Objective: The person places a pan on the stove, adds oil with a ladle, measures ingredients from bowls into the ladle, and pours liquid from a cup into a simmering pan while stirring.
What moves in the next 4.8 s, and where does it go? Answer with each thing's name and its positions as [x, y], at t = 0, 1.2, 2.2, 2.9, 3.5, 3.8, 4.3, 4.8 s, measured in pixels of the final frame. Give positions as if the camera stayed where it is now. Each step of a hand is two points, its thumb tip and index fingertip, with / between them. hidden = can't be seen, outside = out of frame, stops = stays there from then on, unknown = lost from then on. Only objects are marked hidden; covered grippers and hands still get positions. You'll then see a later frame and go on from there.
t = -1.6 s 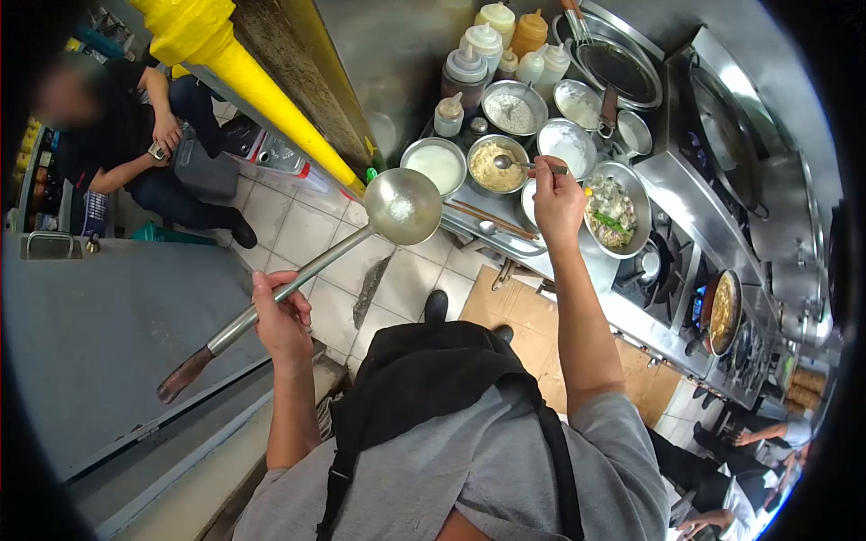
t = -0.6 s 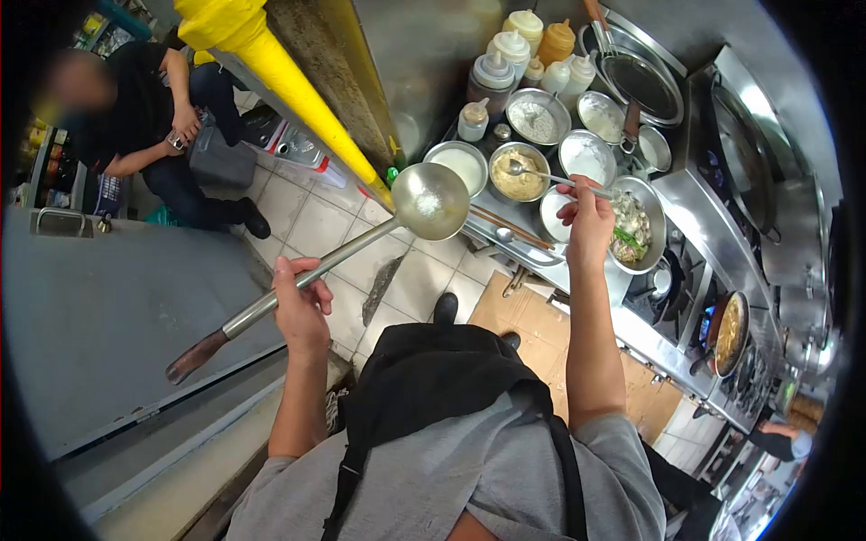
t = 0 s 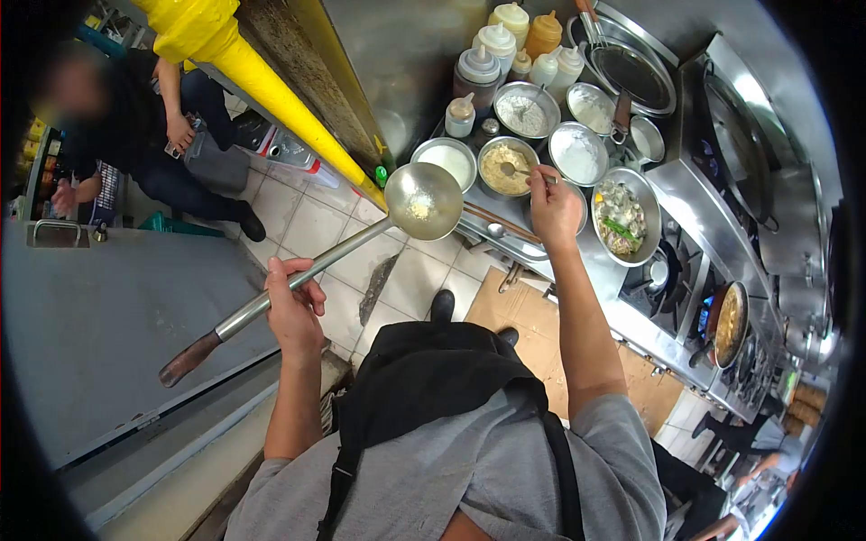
long steel ladle with wooden grip: [341, 250] [370, 239] [392, 236] [405, 262] [398, 251] [398, 245] [350, 310] [622, 382]
small metal seasoning spoon: [528, 173] [566, 216] [569, 209] [573, 214] [579, 213] [583, 198] [434, 146] hidden
left hand: [269, 259]/[306, 261] [285, 247]/[322, 250] [306, 240]/[346, 245] [317, 271]/[355, 272] [313, 257]/[351, 259] [314, 248]/[354, 252] [278, 322]/[313, 322] [568, 393]/[593, 375]
right hand: [536, 170]/[537, 168] [580, 212]/[574, 213] [585, 204]/[582, 204] [594, 209]/[584, 216] [602, 211]/[591, 215] [595, 202]/[595, 196] [436, 140]/[446, 139] [623, 409]/[609, 400]

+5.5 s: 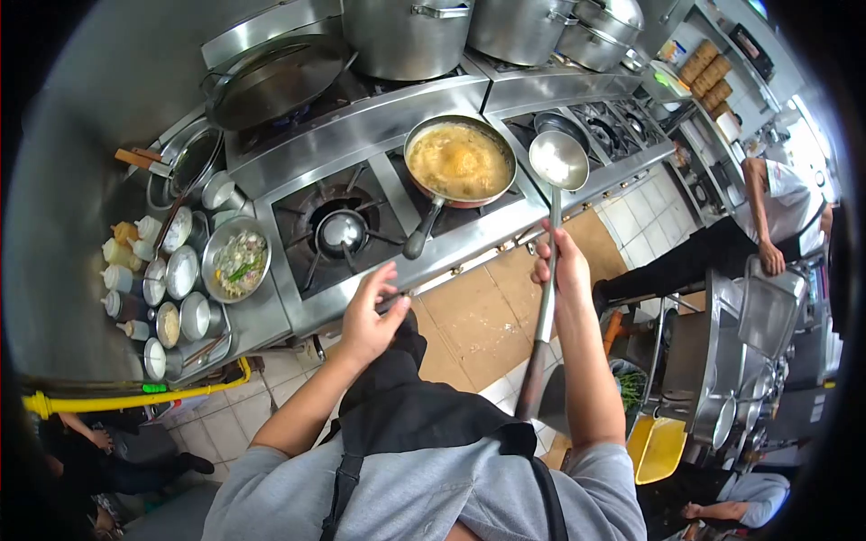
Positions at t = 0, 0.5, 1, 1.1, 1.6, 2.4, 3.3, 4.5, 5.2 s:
long steel ladle with wooden grip: [553, 243] [521, 198] [513, 204] [513, 199] [511, 184] [528, 144] [536, 133] [533, 168] [540, 143]
left hand: [407, 300]/[394, 261] [437, 234]/[433, 241] [430, 254]/[417, 248] [430, 256]/[415, 251] [424, 258]/[405, 253] stops
right hand: [558, 227]/[544, 223] [519, 195]/[518, 191] [508, 194]/[504, 199] [512, 193]/[507, 198] [509, 182]/[508, 181] [530, 151]/[522, 131] [537, 140]/[529, 125] [531, 168]/[524, 150] [543, 150]/[534, 137]

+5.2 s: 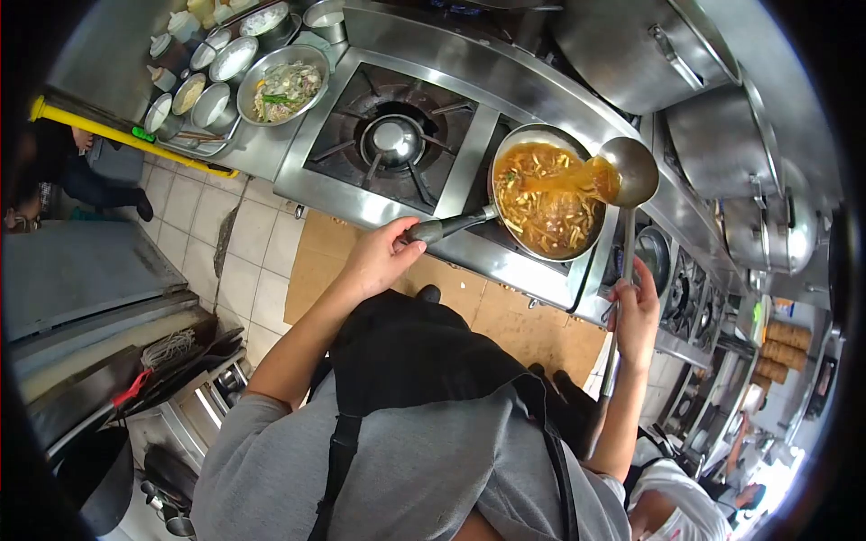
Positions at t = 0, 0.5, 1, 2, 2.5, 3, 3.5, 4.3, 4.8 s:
long steel ladle with wooden grip: [628, 260] [567, 270] [613, 228] [324, 133] [332, 120] stops
long metal tasting spoon: hidden hidden hidden hidden [232, 131] hidden hidden [571, 254] [588, 269]
left hand: [423, 243]/[417, 219] [419, 248]/[411, 222] [374, 267]/[368, 244] [263, 175]/[259, 167] [226, 147]/[225, 136] [252, 165]/[256, 155] [342, 239]/[349, 216] unknown
right hand: [622, 279]/[629, 257] [567, 269]/[572, 253] [605, 264]/[620, 243] [358, 260]/[362, 258] [365, 273]/[373, 268] [295, 216]/[307, 191] [562, 287]/[556, 275] [590, 263]/[581, 255] [612, 284]/[602, 274]

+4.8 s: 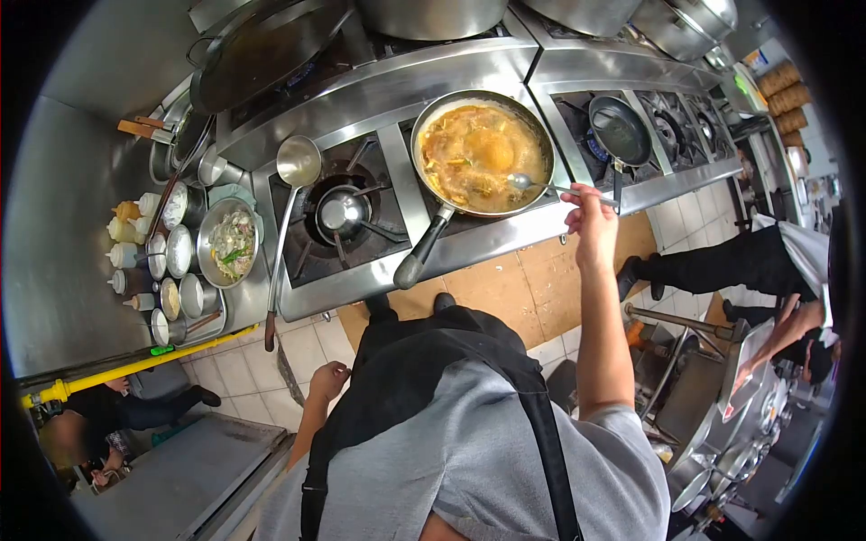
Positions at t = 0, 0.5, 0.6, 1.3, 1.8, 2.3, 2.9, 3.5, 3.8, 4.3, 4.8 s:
long metal tasting spoon: [558, 189] [615, 311] [621, 420] [616, 358] [553, 430] [531, 444] [531, 439] [530, 438] [529, 437] [531, 436] [546, 436]
left hand: [349, 369]/[344, 366] [356, 362]/[353, 360] [357, 359]/[354, 357] [370, 347]/[367, 343] [470, 278]/[450, 273] [476, 258]/[472, 257] [478, 257]/[472, 256] [475, 258]/[470, 256] [478, 257]/[471, 257] [479, 259]/[471, 257] [515, 366]/[512, 357]
right hand: [587, 185]/[573, 183] [717, 255]/[681, 265] [759, 346]/[721, 348] [636, 390]/[635, 379] [552, 430]/[552, 425] [531, 448]/[532, 444] [531, 443]/[532, 439] unknown

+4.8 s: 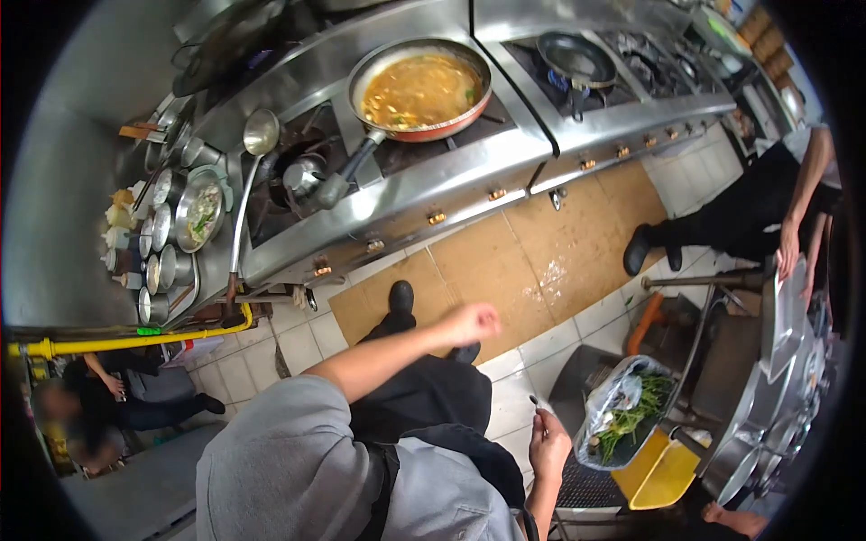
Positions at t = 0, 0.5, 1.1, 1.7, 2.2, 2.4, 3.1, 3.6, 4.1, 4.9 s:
long steel ladle with wooden grip: [242, 210] [242, 210] [242, 210] [242, 210] [244, 209] [235, 205] [272, 193] [272, 193] [312, 160] [550, 343]
metal cup of white liquid: [199, 151] [199, 151] [199, 151] [199, 151] [199, 151] [199, 151] [194, 148] [167, 145] [201, 201] [262, 227]
long metal tasting spoon: [539, 410] [405, 395] [150, 315] [151, 306] [150, 298] [150, 298] hidden hidden hidden hidden
left hand: [494, 324]/[492, 315] [410, 368]/[400, 362] [151, 314]/[152, 313] [168, 294]/[165, 292] [166, 283]/[163, 287] [152, 240]/[148, 241] [196, 158]/[200, 160] [171, 157]/[172, 158] [208, 227]/[203, 230] [275, 238]/[268, 213]
right hand: [540, 415]/[541, 410] [427, 384]/[428, 360] [265, 300]/[265, 286] [236, 280]/[246, 282] [219, 280]/[228, 293] [210, 265]/[211, 279] [258, 256]/[259, 264] [256, 256]/[263, 267] [277, 250]/[287, 265] [501, 396]/[502, 409]

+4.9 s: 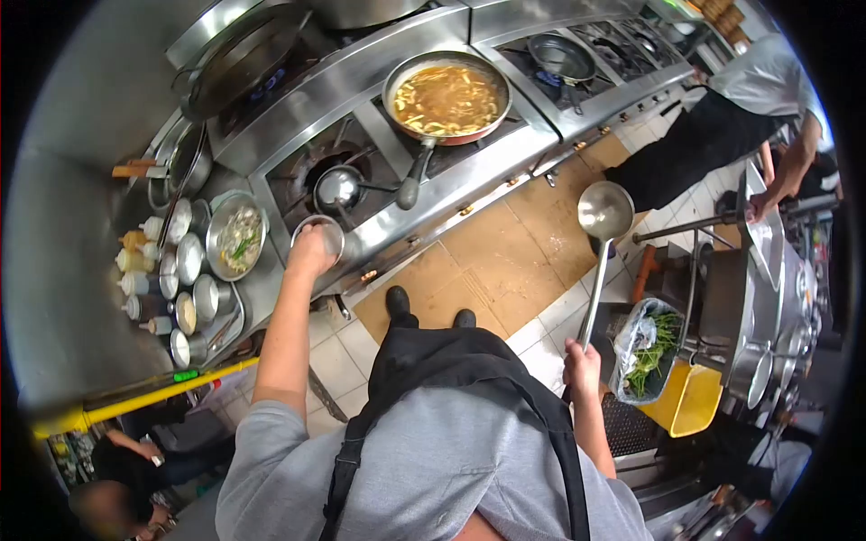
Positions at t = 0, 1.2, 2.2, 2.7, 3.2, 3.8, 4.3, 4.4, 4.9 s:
long steel ladle with wooden grip: [597, 287] [575, 339] [566, 345] [570, 325] [563, 330] [567, 328] [566, 330] [566, 331] [568, 342]
left hand: [336, 248]/[322, 225] [334, 237]/[327, 230] [327, 240]/[323, 236] [327, 245]/[321, 234] [327, 243]/[324, 237] [326, 248]/[322, 235] [326, 232]/[322, 229] [327, 230]/[320, 227] [327, 249]/[331, 225]
right hand: [569, 337]/[571, 348] [551, 376]/[552, 385] [545, 384]/[544, 394] [551, 364]/[554, 373] [545, 369]/[549, 378] [547, 363]/[549, 374] [549, 366]/[550, 376] [547, 367]/[548, 375] [549, 376]/[549, 383]

